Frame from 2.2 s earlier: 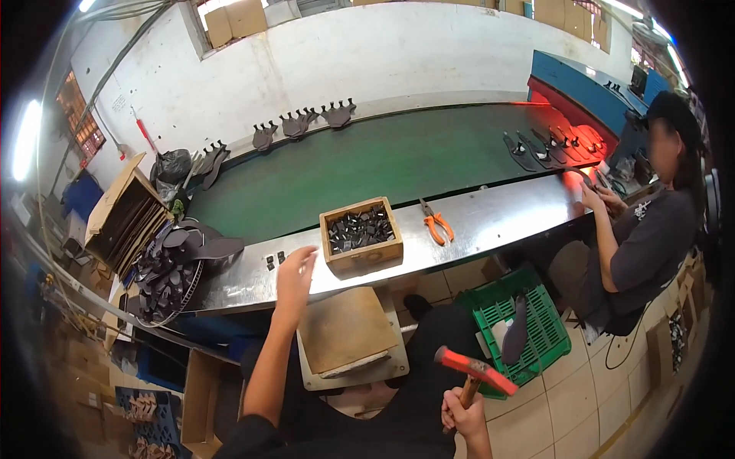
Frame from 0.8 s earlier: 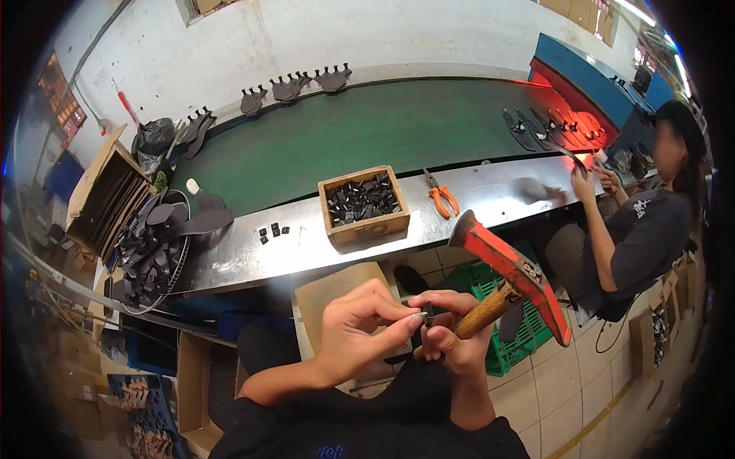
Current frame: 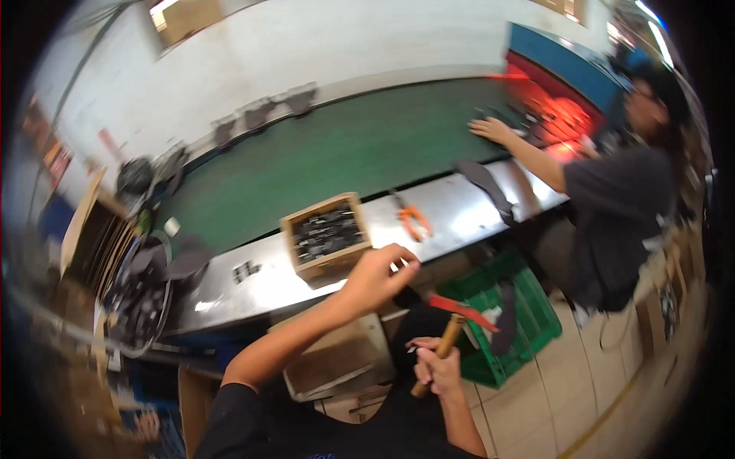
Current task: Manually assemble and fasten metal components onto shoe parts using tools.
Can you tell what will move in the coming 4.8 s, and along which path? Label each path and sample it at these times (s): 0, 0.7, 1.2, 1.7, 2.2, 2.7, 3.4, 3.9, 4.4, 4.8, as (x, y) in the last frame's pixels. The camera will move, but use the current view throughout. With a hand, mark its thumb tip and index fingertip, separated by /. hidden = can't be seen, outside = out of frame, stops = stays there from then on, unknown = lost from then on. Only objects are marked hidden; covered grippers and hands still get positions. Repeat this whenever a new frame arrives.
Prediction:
red-headed hammer with wooden handle: (456, 324) (475, 330) (462, 305) (323, 303) (319, 322) (332, 313) (329, 338) (344, 332) (359, 303) (319, 358)
dark heeled shoe sole: (486, 187) (500, 208) (314, 391) (315, 390) (320, 392) (317, 388) (324, 392) (319, 389) (311, 398) (273, 457)
small black heel tip with metal pin: (411, 348) (409, 334) (407, 324) (377, 325) (347, 326) (319, 325) (319, 326) (319, 327) (325, 341) (327, 416)
left hand: (419, 268)/(415, 262) (507, 239)/(504, 231) (318, 317)/(317, 303) (324, 333)/(320, 317) (324, 331)/(320, 320) (325, 333)/(323, 319) (330, 345)/(314, 311) (337, 355)/(286, 303) (323, 354)/(322, 342) (323, 434)/(339, 438)
right hand: (422, 351)/(420, 346) (445, 342)/(444, 337) (418, 329)/(415, 320) (325, 322)/(318, 310) (333, 331)/(318, 322) (342, 352)/(335, 320) (345, 376)/(335, 345) (355, 379)/(346, 343) (368, 349)/(360, 312) (346, 374)/(320, 357)

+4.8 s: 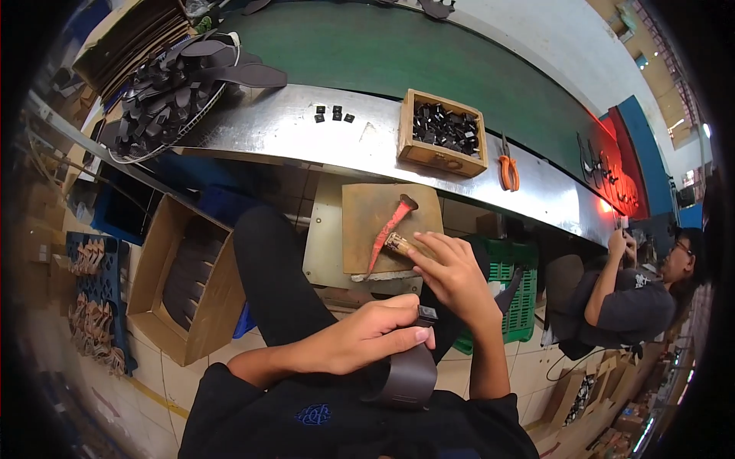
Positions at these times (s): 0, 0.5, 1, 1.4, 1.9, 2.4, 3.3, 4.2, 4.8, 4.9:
dark heeled shoe sole: (408, 365) (412, 387) (409, 410) (420, 391) (364, 244) (210, 48) hidden hidden hidden hidden
dark heeled shoe sole: (250, 76) (250, 76) (250, 76) (250, 76) (250, 76) (250, 76) (250, 76) (250, 76) (278, 72) (299, 42)
dark shoe sole with white label: (245, 54) (245, 54) (245, 54) (245, 54) (245, 54) (245, 54) (245, 37) (190, 46) stops
small black heel tip with metal pin: (427, 313) (438, 340) (458, 376) hidden hidden hidden hidden hidden hidden hidden
left hand: (425, 336)/(421, 343) (436, 356)/(434, 386) (451, 389)/(443, 422) (452, 361)/(438, 369) (299, 159)/(313, 171) (218, 24)/(210, 12) (249, 37)/(249, 36) (256, 79)/(272, 58) (245, 75)/(261, 59) (250, 49)/(272, 23)
right hand: (423, 271)/(414, 243) (443, 361)/(422, 332) (460, 392)/(446, 362) (451, 348)/(444, 329) (460, 259)/(456, 215) (491, 251)/(483, 250) (479, 251)/(478, 248) (481, 241)/(478, 242) stops

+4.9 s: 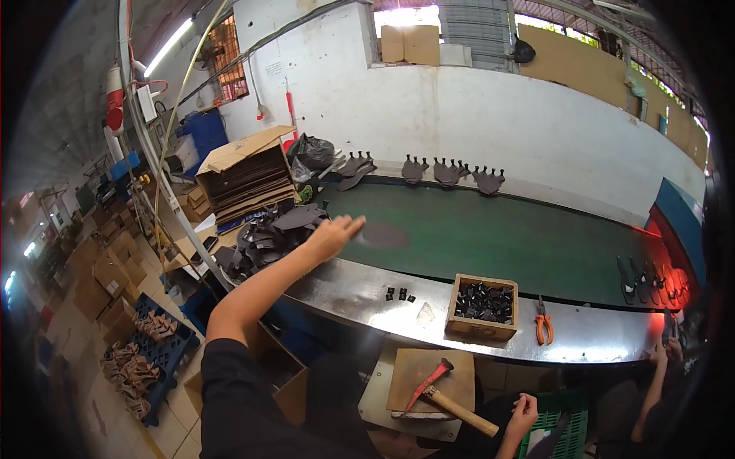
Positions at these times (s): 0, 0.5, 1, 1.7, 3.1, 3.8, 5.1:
red-headed hammer with wooden handle: (438, 396) (438, 396) (438, 396) (499, 393) (560, 392) (532, 409) (518, 415)
small black heel tip with metal pin: hidden hidden hidden (493, 338) (503, 404) (496, 418) (485, 425)
left hand: (342, 233)/(358, 216) (333, 218)/(320, 207) (483, 304)/(484, 298) (491, 332)/(488, 335) (492, 401)/(495, 412) (470, 339)/(469, 334) (413, 315)/(407, 319)
right hand: (525, 395)/(521, 396) (519, 393)/(516, 393) (505, 405)/(507, 395) (471, 410)/(463, 403) (506, 410)/(509, 398) (501, 418)/(501, 416) (493, 425)/(492, 425)

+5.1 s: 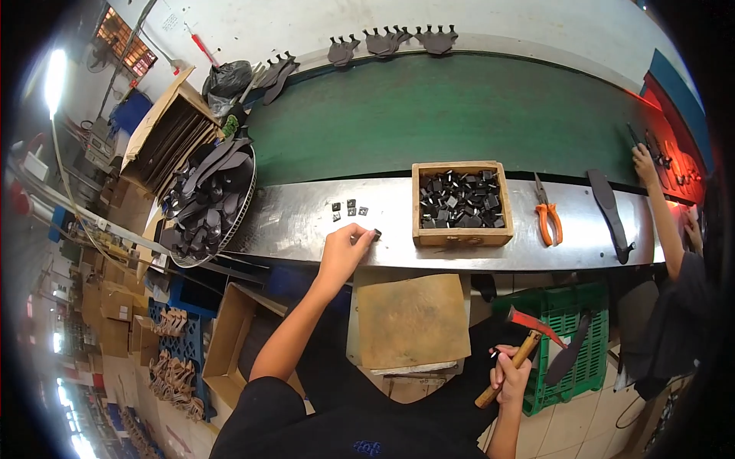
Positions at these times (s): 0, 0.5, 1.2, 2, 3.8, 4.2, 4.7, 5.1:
red-headed hammer with wooden handle: (529, 342) (529, 344) (528, 340) (523, 339) (426, 280) (411, 292) (419, 291) (430, 325)
dark heeled shoe sole: (609, 212) (609, 212) (609, 212) (605, 235) (417, 360) stops
small black heel tip with metal pin: (494, 352) (495, 353) (493, 352) hidden (406, 300) stops
small black heel tip with metal pin: (377, 234) (367, 234) (355, 227) (343, 220) stops
left hand: (373, 234)/(368, 239) (377, 243)/(369, 236) (365, 218)/(352, 207) (603, 287)/(616, 283) (411, 313)/(413, 294) stops
right hand: (503, 353)/(501, 351) (506, 353)/(503, 353) (501, 354)/(498, 350) (501, 348)/(499, 341) (421, 310)/(417, 295) (425, 314)/(410, 301) (417, 322)/(414, 307) (433, 372)/(435, 343)

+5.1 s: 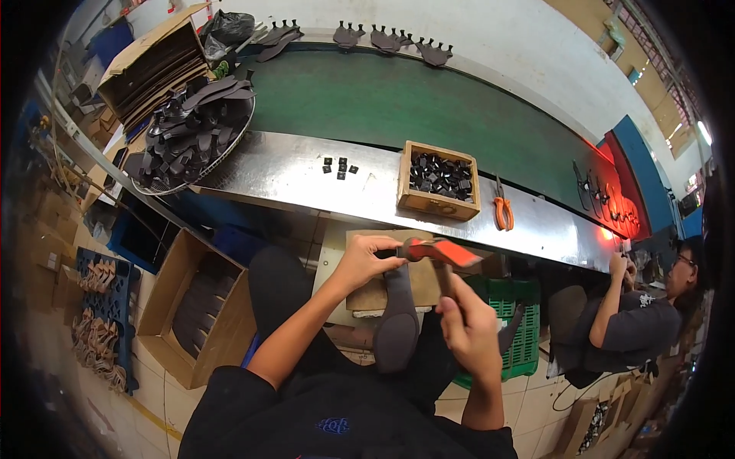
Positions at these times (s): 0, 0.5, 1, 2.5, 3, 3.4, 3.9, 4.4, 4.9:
red-headed hammer with wooden handle: (441, 262) (455, 262) (548, 279) (415, 282) stops
dark heeled shoe sole: (396, 316) (397, 316) (399, 312) (426, 382) (420, 370) (422, 376) (421, 388) (406, 389) (241, 76)
small black heel tip with metal pin: (401, 251) (398, 253) (399, 252) (440, 361) (427, 345) (429, 349) (427, 353) (280, 209) (184, 90)
left hand: (403, 260)/(407, 247) (401, 273)/(387, 219) (398, 280)/(379, 213) (434, 376)/(449, 383) (424, 358)/(432, 381) (426, 362)/(433, 384) (427, 365)/(433, 386) (422, 345)/(423, 364) (201, 92)/(203, 96)
right hand: (447, 301)/(447, 276) (461, 303)/(463, 270) (487, 312)/(493, 286) (469, 344)/(429, 365) (451, 334)/(407, 346) (461, 338)/(410, 353) (449, 337)/(411, 342) (421, 339)/(408, 334) (451, 329)/(431, 320)

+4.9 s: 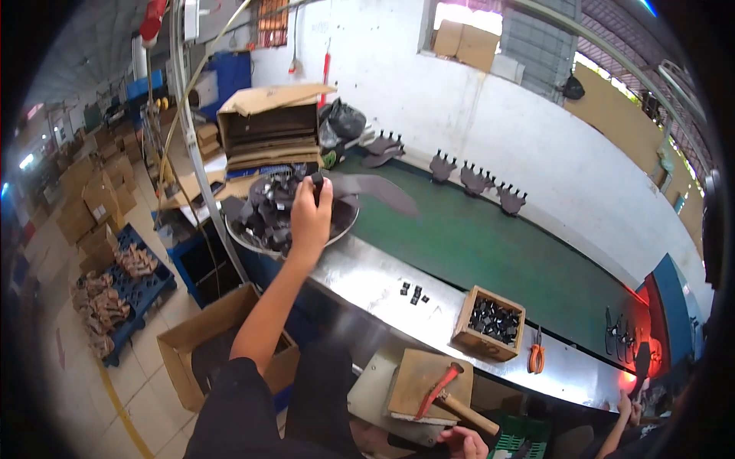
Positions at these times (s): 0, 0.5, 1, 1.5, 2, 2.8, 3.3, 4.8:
dark heeled shoe sole: hidden (645, 376) (645, 376) (645, 376) (645, 376) (645, 376) (581, 365) (441, 394)
left hand: (332, 189)/(330, 191) (332, 179)/(322, 155) (472, 303)/(477, 290) (480, 315)/(481, 311) (484, 317)/(480, 311) (482, 317)/(480, 312) (486, 310)/(483, 304) (441, 398)/(448, 398)
right hand: (469, 436)/(454, 427) (505, 435)/(488, 425) (492, 442)/(499, 436) (484, 436)/(495, 432) (573, 447)/(565, 408) (474, 417)/(475, 391) (573, 390)/(578, 388) (445, 409)/(452, 392)

